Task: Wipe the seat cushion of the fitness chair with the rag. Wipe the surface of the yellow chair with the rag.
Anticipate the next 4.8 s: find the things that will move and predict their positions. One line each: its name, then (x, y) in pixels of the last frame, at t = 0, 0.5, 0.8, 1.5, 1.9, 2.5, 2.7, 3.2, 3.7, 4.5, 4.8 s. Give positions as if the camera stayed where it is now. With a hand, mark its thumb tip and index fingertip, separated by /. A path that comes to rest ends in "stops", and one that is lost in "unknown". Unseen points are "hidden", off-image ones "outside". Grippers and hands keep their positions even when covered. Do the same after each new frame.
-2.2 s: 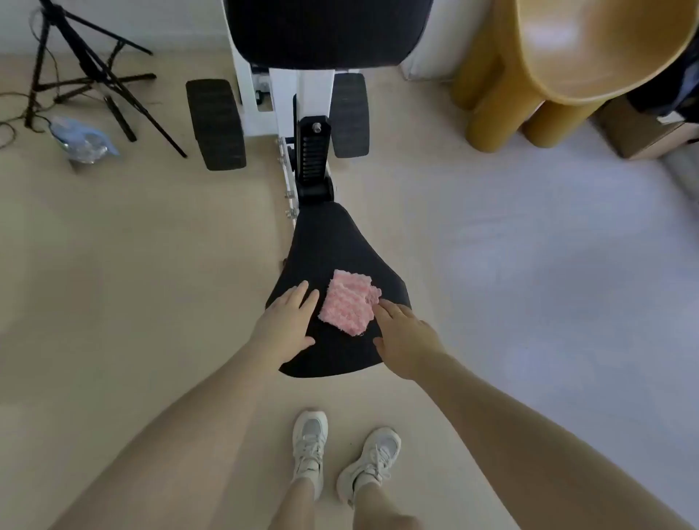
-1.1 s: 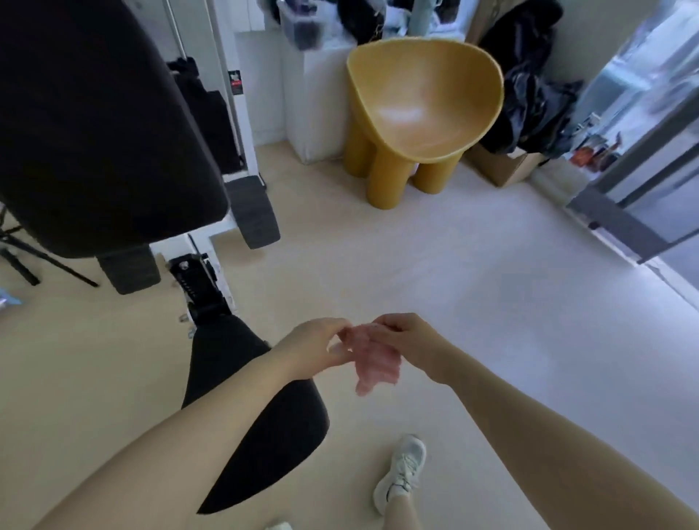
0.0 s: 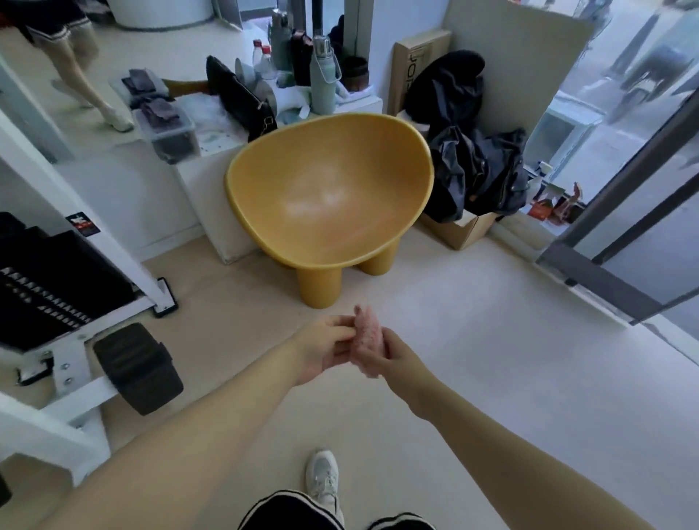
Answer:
pink rag: (368, 337) (347, 214) (327, 180) (255, 205) (271, 239) (250, 212) (267, 237) (257, 224) (254, 208) (264, 223) (272, 234)
left hand: (354, 333)/(371, 326) (334, 216)/(336, 208) (323, 197)/(326, 188) (263, 227)/(242, 220) (258, 230)/(246, 221) (259, 230)/(249, 222) (259, 230)/(248, 222) (258, 231)/(247, 222) (260, 231)/(246, 223) (263, 233)/(249, 224) (271, 239)/(264, 240)
right hand: (358, 351)/(358, 337) (343, 214)/(342, 206) (324, 185)/(322, 178) (260, 208)/(249, 199) (273, 241)/(264, 236) (255, 220)/(250, 218) (267, 238)/(260, 235) (260, 227)/(256, 227) (256, 211)/(251, 211) (271, 230)/(265, 230) (277, 235)/(272, 240)

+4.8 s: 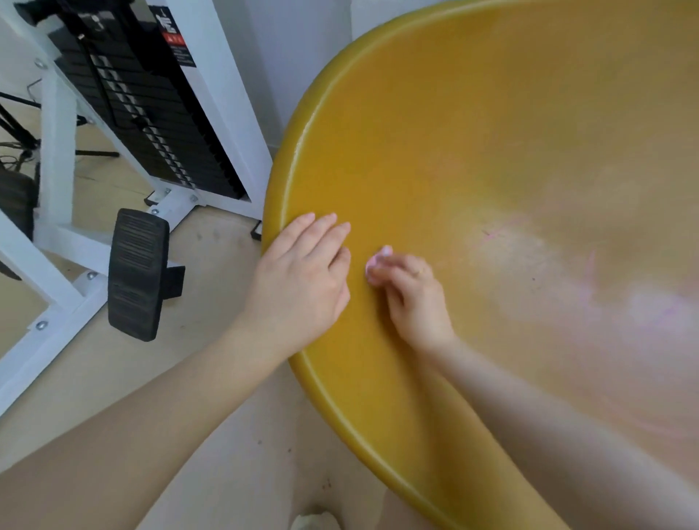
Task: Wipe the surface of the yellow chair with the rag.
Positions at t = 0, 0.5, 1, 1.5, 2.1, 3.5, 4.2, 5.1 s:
pink rag: (378, 262) (384, 327) (438, 242) (435, 234) (398, 368) (438, 376) (450, 305) (457, 247)
left hand: (335, 273)/(331, 260) (379, 357)/(347, 258) (382, 383)/(366, 267) (384, 383)/(372, 274) (387, 402)/(380, 291) (389, 408)/(419, 316) (401, 336)/(426, 256) (399, 333)/(416, 245)
right hand: (387, 274)/(372, 271) (393, 346)/(375, 332) (441, 262)/(429, 252) (437, 245)/(424, 241) (423, 380)/(394, 363) (453, 410)/(426, 372) (463, 341)/(434, 313) (450, 276)/(437, 264)

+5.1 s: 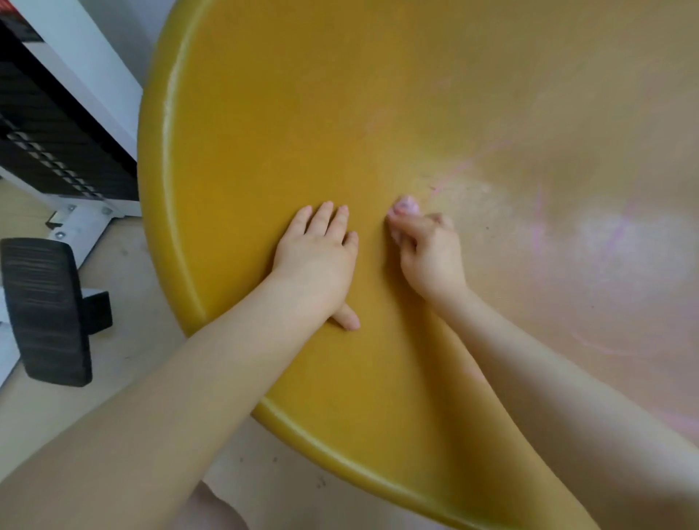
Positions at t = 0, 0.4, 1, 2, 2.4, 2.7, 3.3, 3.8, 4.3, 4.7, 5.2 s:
pink rag: (404, 210) (417, 198) (432, 245) (451, 269) (516, 189) (446, 302) (449, 332) (486, 298) (524, 315) (488, 431) (527, 367)
left hand: (358, 318)/(359, 216) (366, 339)/(378, 244) (392, 346)/(408, 255) (396, 341)/(417, 255) (396, 342)/(420, 256) (398, 344)/(422, 261) (395, 374)/(428, 282) (400, 392)/(427, 287) (411, 398)/(443, 303) (446, 411)/(446, 318) (477, 440)/(470, 330)
right hand: (402, 242)/(387, 232) (422, 214)/(406, 205) (444, 254)/(425, 243) (474, 303)/(442, 280) (517, 225)/(494, 202) (469, 334)/(435, 317) (457, 355)/(433, 341) (473, 329)/(462, 323) (525, 335)/(509, 330) (505, 465)/(467, 456) (538, 408)/(505, 406)

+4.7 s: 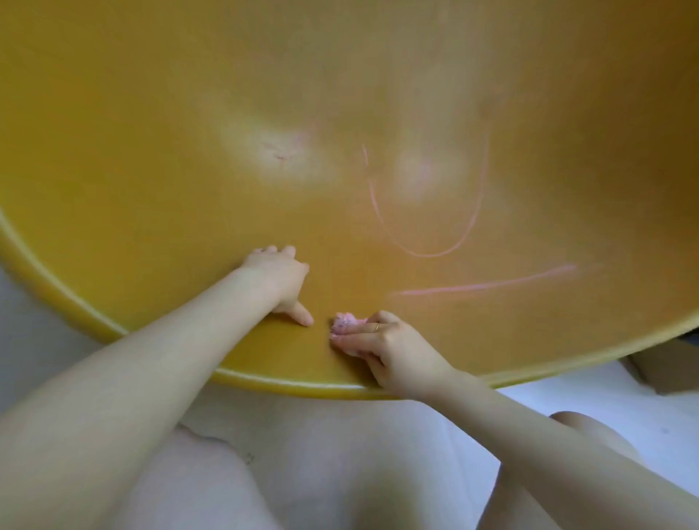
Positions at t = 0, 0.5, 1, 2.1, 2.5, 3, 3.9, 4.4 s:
pink rag: (347, 325) (374, 277) (381, 260) (317, 169) (320, 235) (343, 219) (356, 249) (349, 281)
left hand: (319, 325)/(311, 259) (348, 341)/(333, 265) (350, 336)/(330, 264) (303, 268)/(260, 185) (309, 266)/(279, 187) (322, 267)/(298, 195) (326, 266)/(300, 192) (330, 265)/(307, 204)
right hand: (361, 341)/(339, 350) (386, 304)/(366, 311) (394, 268)/(373, 274) (323, 186)/(309, 184) (333, 250)/(313, 246) (356, 243)/(335, 236) (374, 259)/(357, 257) (368, 300)/(352, 313)

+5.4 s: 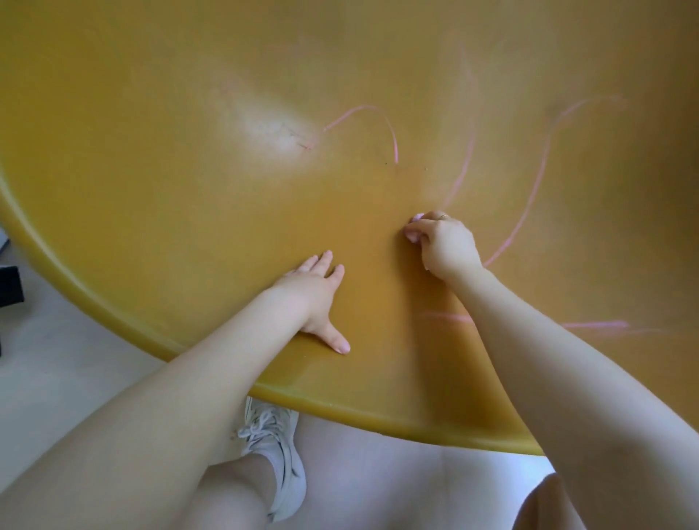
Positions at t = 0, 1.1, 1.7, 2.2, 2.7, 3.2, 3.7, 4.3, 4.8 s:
pink rag: (416, 224) (252, 338) (320, 358) (319, 374) (411, 320) (436, 258) (457, 211) (438, 178) (390, 240)
left hand: (345, 348)/(342, 258) (247, 408)/(238, 297) (308, 411)/(281, 329) (328, 413)/(318, 329) (351, 366)/(342, 295) (363, 360)/(364, 274) (368, 304)/(360, 217) (374, 295)/(361, 205) (378, 293)/(364, 203)
right hand: (431, 236)/(414, 241) (283, 354)/(256, 339) (341, 370)/(332, 372) (328, 394)/(324, 399) (407, 327)/(397, 339) (444, 279)/(429, 281) (463, 230)/(442, 208) (449, 201)/(428, 176) (407, 259)/(385, 253)

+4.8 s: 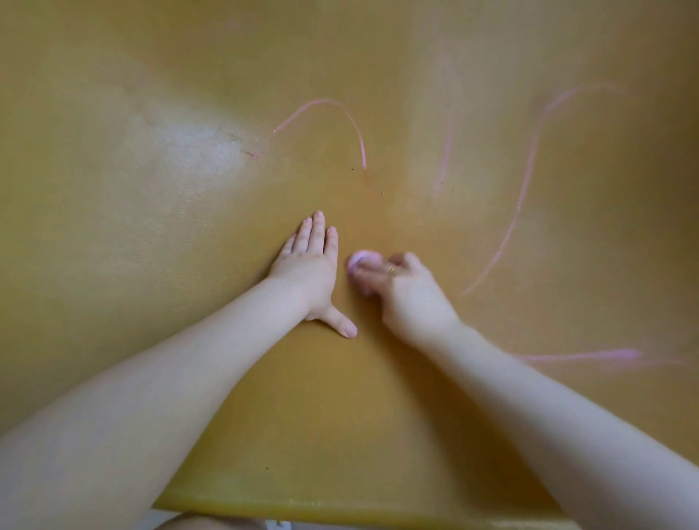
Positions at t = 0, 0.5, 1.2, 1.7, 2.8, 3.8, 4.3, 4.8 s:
pink rag: (364, 266) (383, 342) (426, 413) (432, 378) (432, 380) (474, 439) (476, 371) (482, 379)
left hand: (354, 332)/(330, 220) (358, 329)/(330, 219) (386, 422)/(372, 320) (379, 459)/(371, 326) (285, 516)/(268, 386) (424, 402)/(417, 340) (444, 386)/(438, 284) (444, 387)/(441, 283)
right hand: (386, 289)/(359, 280) (420, 368)/(379, 357) (453, 434)/(422, 449) (444, 408)/(418, 418) (453, 394)/(420, 401) (486, 481)/(451, 471) (486, 389)/(461, 379) (471, 399)/(459, 399)

